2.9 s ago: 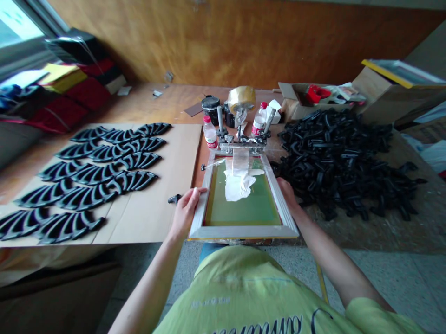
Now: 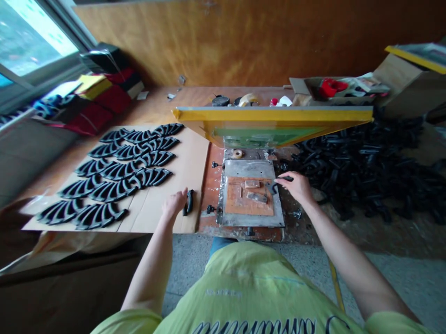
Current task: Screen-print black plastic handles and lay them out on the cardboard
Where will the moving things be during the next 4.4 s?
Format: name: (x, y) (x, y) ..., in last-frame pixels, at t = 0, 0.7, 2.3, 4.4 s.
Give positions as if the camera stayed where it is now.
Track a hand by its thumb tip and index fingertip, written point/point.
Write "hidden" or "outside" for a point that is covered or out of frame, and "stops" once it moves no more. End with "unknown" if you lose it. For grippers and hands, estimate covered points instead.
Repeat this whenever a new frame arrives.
yellow-edged screen printing frame: (261, 128) (254, 188) (263, 145) (255, 182)
black plastic handle: (283, 181) hidden (173, 205) (173, 205)
left hand: (193, 187)/(190, 194) (206, 179)/(216, 180) (197, 145)/(211, 146) (203, 174)/(214, 176)
right hand: (275, 179)/(278, 177) (279, 173)/(277, 170) (270, 177)/(274, 179) (277, 174)/(271, 169)

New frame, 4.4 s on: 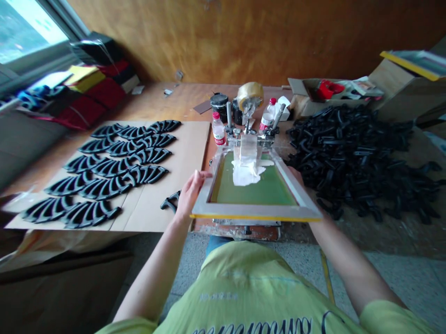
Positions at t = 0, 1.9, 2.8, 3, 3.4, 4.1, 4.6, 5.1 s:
yellow-edged screen printing frame: (252, 181) (260, 124) (265, 123) (265, 123) (265, 123) (246, 191) stops
ink-covered squeegee: (249, 148) hidden hidden hidden hidden (247, 167) (251, 199) (248, 182)
black plastic handle: hidden (250, 189) (178, 205) (162, 209) stops
black plastic handle: hidden hidden hidden (306, 186) (248, 189) hidden hidden hidden
left hand: (200, 172)/(211, 174) (193, 130)/(208, 132) unknown
right hand: (274, 174)/(268, 169) (257, 188)/(261, 188) unknown

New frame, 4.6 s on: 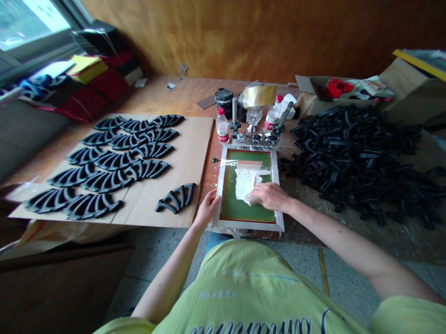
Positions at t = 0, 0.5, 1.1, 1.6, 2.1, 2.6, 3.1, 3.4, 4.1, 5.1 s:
yellow-edged screen printing frame: (249, 188) (248, 188) (269, 132) (267, 124) (267, 124) (267, 124) (267, 124) (267, 124) (267, 124) (258, 175)
ink-covered squeegee: (253, 198) (251, 180) hidden hidden hidden hidden hidden hidden hidden (255, 142)
black plastic handle: (191, 192) (191, 192) (191, 192) (191, 192) (191, 192) (190, 191) (190, 190) (173, 192) (154, 192) (155, 192)
black plastic handle: (183, 195) (183, 195) (183, 195) (183, 195) (183, 195) (182, 194) (181, 193) (166, 192) (146, 192) (146, 191)
black plastic handle: (174, 199) (174, 199) (174, 199) (174, 199) (174, 199) (171, 199) (167, 196) (153, 191) (136, 190) (138, 192)
black plastic handle: (166, 206) (166, 206) (166, 206) (166, 206) (166, 206) (164, 205) (162, 202) (146, 191) (126, 191) (129, 193)
black plastic handle: hidden hidden (252, 188) (225, 203) (157, 217) (156, 213) (155, 211) (138, 195) (115, 196) (119, 197)
black plastic handle: hidden hidden hidden hidden (315, 172) (270, 180) (245, 187) (244, 187) (244, 188) hidden
left hand: (220, 196)/(219, 190) (220, 196)/(218, 190) (197, 133)/(215, 135) (231, 200)/(236, 206) (164, 210)/(174, 217) (186, 204)/(178, 202) (191, 199)/(181, 199) (167, 205)/(162, 198) (148, 204)/(142, 196) (202, 165)/(214, 167)
right hand: (255, 197)/(252, 199) (248, 187)/(244, 180) (267, 178)/(270, 179) (240, 204)/(241, 204) (310, 167)/(309, 173) (275, 184)/(271, 178) (255, 191)/(245, 188) (256, 192)/(244, 187) (256, 191)/(244, 186) (290, 169)/(285, 167)

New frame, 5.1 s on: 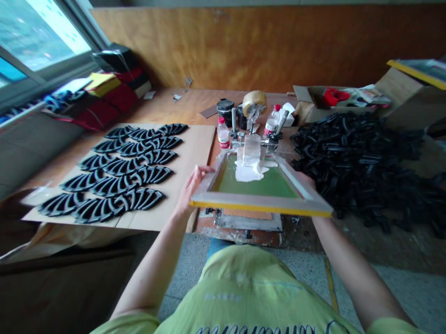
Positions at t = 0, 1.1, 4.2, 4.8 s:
yellow-edged screen printing frame: (255, 180) (247, 193) (253, 193) (249, 194)
ink-covered squeegee: (252, 148) (246, 200) (252, 160) (249, 200)
left hand: (202, 170)/(213, 172) (220, 202)/(220, 196) (209, 187)/(216, 188) (220, 203)/(218, 197)
right hand: (288, 174)/(284, 172) (252, 201)/(248, 204) unknown

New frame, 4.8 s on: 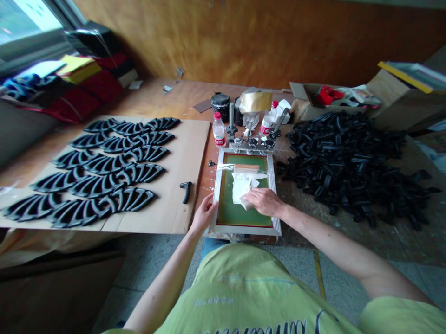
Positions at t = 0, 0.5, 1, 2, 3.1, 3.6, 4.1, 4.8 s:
yellow-edged screen printing frame: (245, 192) (245, 192) (264, 155) (285, 127) (267, 127) (249, 191) stops
ink-covered squeegee: (248, 200) (249, 189) (252, 134) (252, 134) (252, 134) (252, 134) (248, 191) (248, 173)
black plastic handle: hidden hidden (250, 193) (173, 196) hidden (177, 194) stops
black plastic handle: hidden hidden hidden (286, 177) (248, 193) hidden hidden hidden
left hand: (217, 203)/(215, 196) (217, 202)/(215, 195) (196, 142)/(212, 147) (181, 200)/(180, 205) (190, 130)/(204, 130) (208, 190)/(213, 187) (217, 204)/(214, 195) (217, 202)/(214, 192)
right hand: (249, 199)/(248, 201) (244, 193)/(241, 189) (271, 168)/(274, 171) (289, 183)/(284, 180) (251, 195)/(249, 191) (282, 172)/(277, 170) (252, 191)/(247, 193) (245, 180)/(241, 167)

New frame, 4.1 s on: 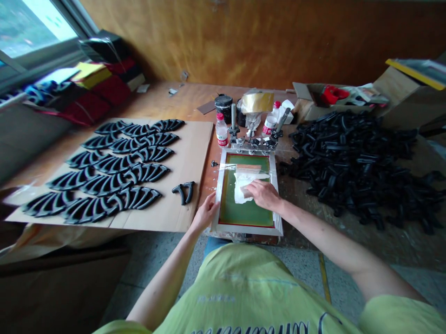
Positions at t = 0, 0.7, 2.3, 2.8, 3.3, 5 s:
yellow-edged screen printing frame: (247, 192) (248, 193) (275, 127) (275, 127) (256, 181) (261, 166)
ink-covered squeegee: (249, 190) (248, 172) hidden hidden (252, 149) (252, 149)
black plastic handle: hidden hidden (323, 184) (252, 192) hidden (252, 192)
right hand: (253, 191)/(249, 193) (247, 179)/(242, 167) (322, 185)/(320, 181) (256, 193)/(259, 193) (279, 178)/(277, 179) unknown

